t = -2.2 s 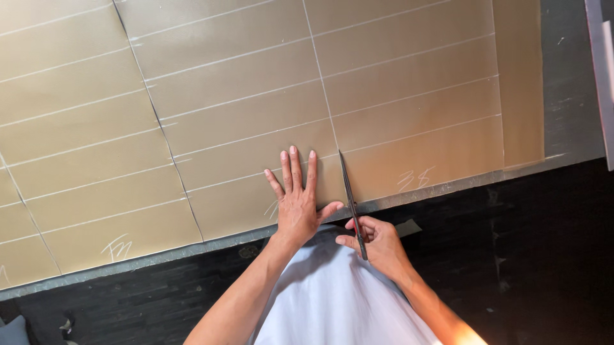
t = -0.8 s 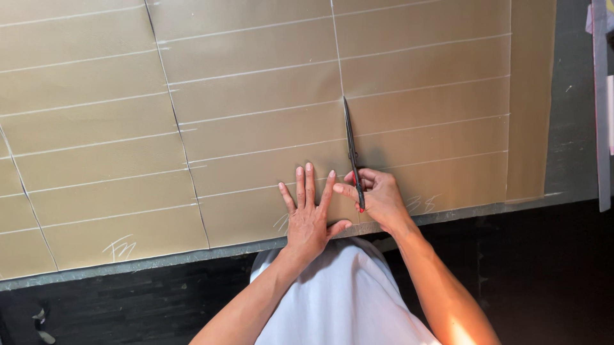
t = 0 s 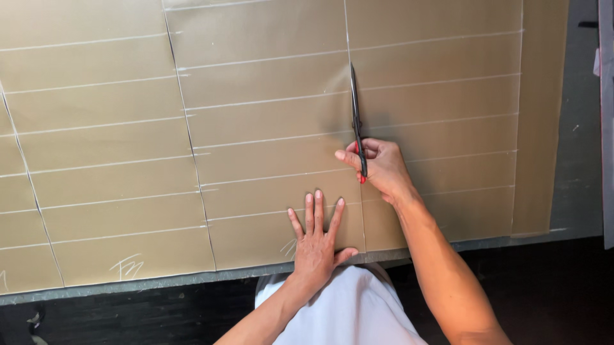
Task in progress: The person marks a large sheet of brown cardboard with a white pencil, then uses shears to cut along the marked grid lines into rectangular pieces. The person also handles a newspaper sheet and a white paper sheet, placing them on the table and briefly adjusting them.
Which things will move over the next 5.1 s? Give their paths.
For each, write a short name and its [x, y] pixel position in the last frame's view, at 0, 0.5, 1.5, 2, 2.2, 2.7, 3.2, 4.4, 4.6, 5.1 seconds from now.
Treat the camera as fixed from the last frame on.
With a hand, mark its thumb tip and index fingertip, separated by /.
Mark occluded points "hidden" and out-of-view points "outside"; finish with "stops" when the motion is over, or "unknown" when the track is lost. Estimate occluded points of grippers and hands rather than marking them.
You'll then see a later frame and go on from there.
shears with red and black handles: [357, 125] [355, 87] [349, 47] [347, 44] [355, 64] [540, 68] outside outside outside outside
left hand: [358, 251]/[340, 199] [356, 249]/[339, 197] [360, 248]/[340, 197] [353, 249]/[334, 199] [347, 250]/[324, 198] [470, 87]/[454, 51] [503, 22]/outside [501, 27]/outside stops
right hand: [339, 153]/[347, 154] [336, 117]/[346, 121] [332, 79]/[342, 84] [330, 76]/[337, 82] [354, 98]/[355, 102] [543, 97]/[530, 101] outside/[593, 2] outside outside outside

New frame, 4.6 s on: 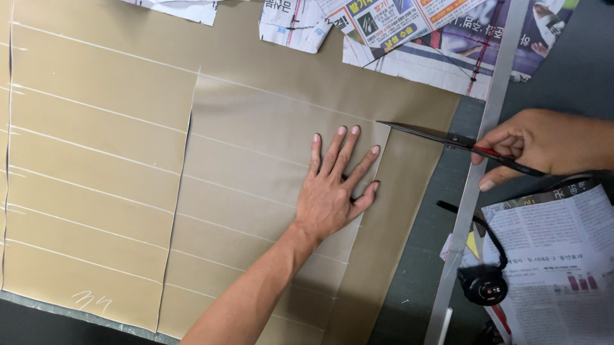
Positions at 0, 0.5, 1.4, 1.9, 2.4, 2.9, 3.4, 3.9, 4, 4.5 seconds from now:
shears with red and black handles: [457, 142] [438, 138] [389, 125] [363, 118] [324, 103] [272, 91] [252, 80] [259, 73] [263, 67] [274, 67]
left hand: [376, 185]/[377, 147] [374, 186]/[376, 149] [376, 188]/[374, 152] [378, 193]/[374, 155] [382, 193]/[376, 156] [384, 195]/[375, 155] [380, 192]/[374, 155] [218, 123]/[212, 103] [199, 125]/[185, 88] [223, 137]/[205, 95]
right hand: [482, 190]/[479, 170] [466, 183]/[463, 161] [408, 169]/[416, 150] [379, 162]/[387, 141] [339, 144]/[352, 125] [298, 132]/[312, 114] [275, 123]/[290, 104] [283, 109]/[294, 93] [287, 110]/[298, 94] [291, 109]/[306, 87]

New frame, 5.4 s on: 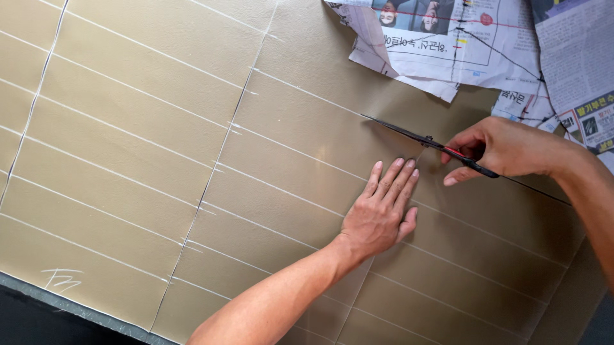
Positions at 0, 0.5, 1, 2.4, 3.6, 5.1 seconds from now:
shears with red and black handles: [428, 142] [391, 126] [360, 108] [320, 77] outside outside
brown cardboard rectangle marked 38: [456, 278] [456, 278] [456, 278] [456, 278] [412, 333] [363, 272]
left hand: [414, 211]/[413, 170] [416, 213]/[413, 170] [415, 212]/[415, 170] [424, 215]/[425, 175] [356, 270]/[354, 231] [385, 306]/[380, 265]
right hand: [440, 187]/[449, 170] [406, 169]/[415, 150] [376, 153]/[397, 137] [339, 129]/[350, 112] outside outside

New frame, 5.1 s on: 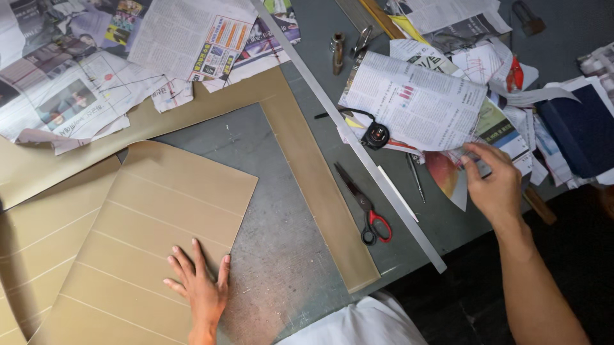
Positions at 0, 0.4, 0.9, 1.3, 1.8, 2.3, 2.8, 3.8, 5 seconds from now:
brown cardboard rectangle marked 38: [149, 254] [146, 265] [158, 259] [161, 262] [155, 265] [154, 283] stops
newspaper pattern sheet with drawn lines: [178, 36] [178, 36] [178, 36] outside [110, 16] [126, 184] [103, 248] [138, 272] [150, 272]
left hand: [227, 261]/[192, 243] [221, 264]/[187, 247] [223, 268]/[188, 250] [231, 275]/[196, 261] [207, 273]/[183, 261] [126, 220]/[98, 199] outside [214, 254]/[193, 234] [200, 203]/[181, 182]
right hand: [464, 161]/[467, 147] [395, 134]/[395, 121] [216, 76]/[208, 57] [207, 50]/[204, 38] [185, 77]/[179, 70] [183, 221]/[169, 216] [142, 94]/[143, 97] [263, 282]/[262, 243] [282, 295]/[288, 245]

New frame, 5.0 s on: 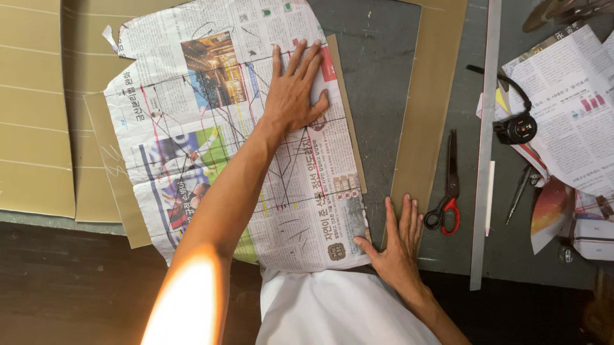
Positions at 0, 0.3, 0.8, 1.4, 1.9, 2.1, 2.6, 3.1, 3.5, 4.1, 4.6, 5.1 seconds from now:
left hand: [324, 95]/[316, 54] [326, 93]/[320, 50] [329, 93]/[322, 53] [327, 94]/[319, 54] [328, 95]/[320, 55] [329, 96]/[320, 56] [329, 95]/[321, 54] [328, 96]/[319, 55] [328, 95]/[318, 53] [332, 91]/[325, 47] [333, 86]/[327, 38] [338, 85]/[331, 36]
right hand: [356, 241]/[391, 200] [357, 243]/[392, 201] [359, 243]/[394, 202] [357, 246]/[392, 202] [356, 245]/[391, 201] [357, 245]/[392, 201] [359, 247]/[393, 202] [359, 246]/[394, 201] [359, 247]/[391, 202] [355, 238]/[390, 197] [414, 211]/[439, 191] [437, 218]/[458, 195]

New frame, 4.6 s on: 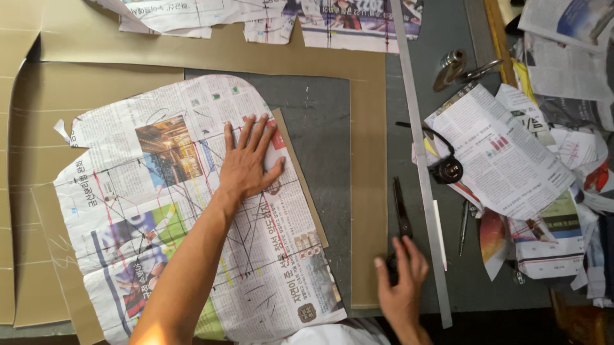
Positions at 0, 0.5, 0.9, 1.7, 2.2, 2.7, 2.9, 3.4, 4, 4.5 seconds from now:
shears with red and black handles: [403, 226] [407, 229] [421, 218] [325, 188] [321, 179] [319, 176] [319, 176] [316, 168] [314, 161] [312, 159]
left hand: [281, 161]/[270, 122] [285, 160]/[273, 121] [290, 163]/[278, 124] [295, 165]/[280, 129] stops
right hand: [375, 265]/[393, 242] [399, 268]/[413, 242] [414, 265]/[427, 228] [322, 220]/[327, 215] [313, 209]/[322, 206] [314, 207]/[323, 203] [313, 205]/[322, 201] [311, 197]/[320, 194] [310, 193]/[319, 190] [307, 190]/[318, 187]

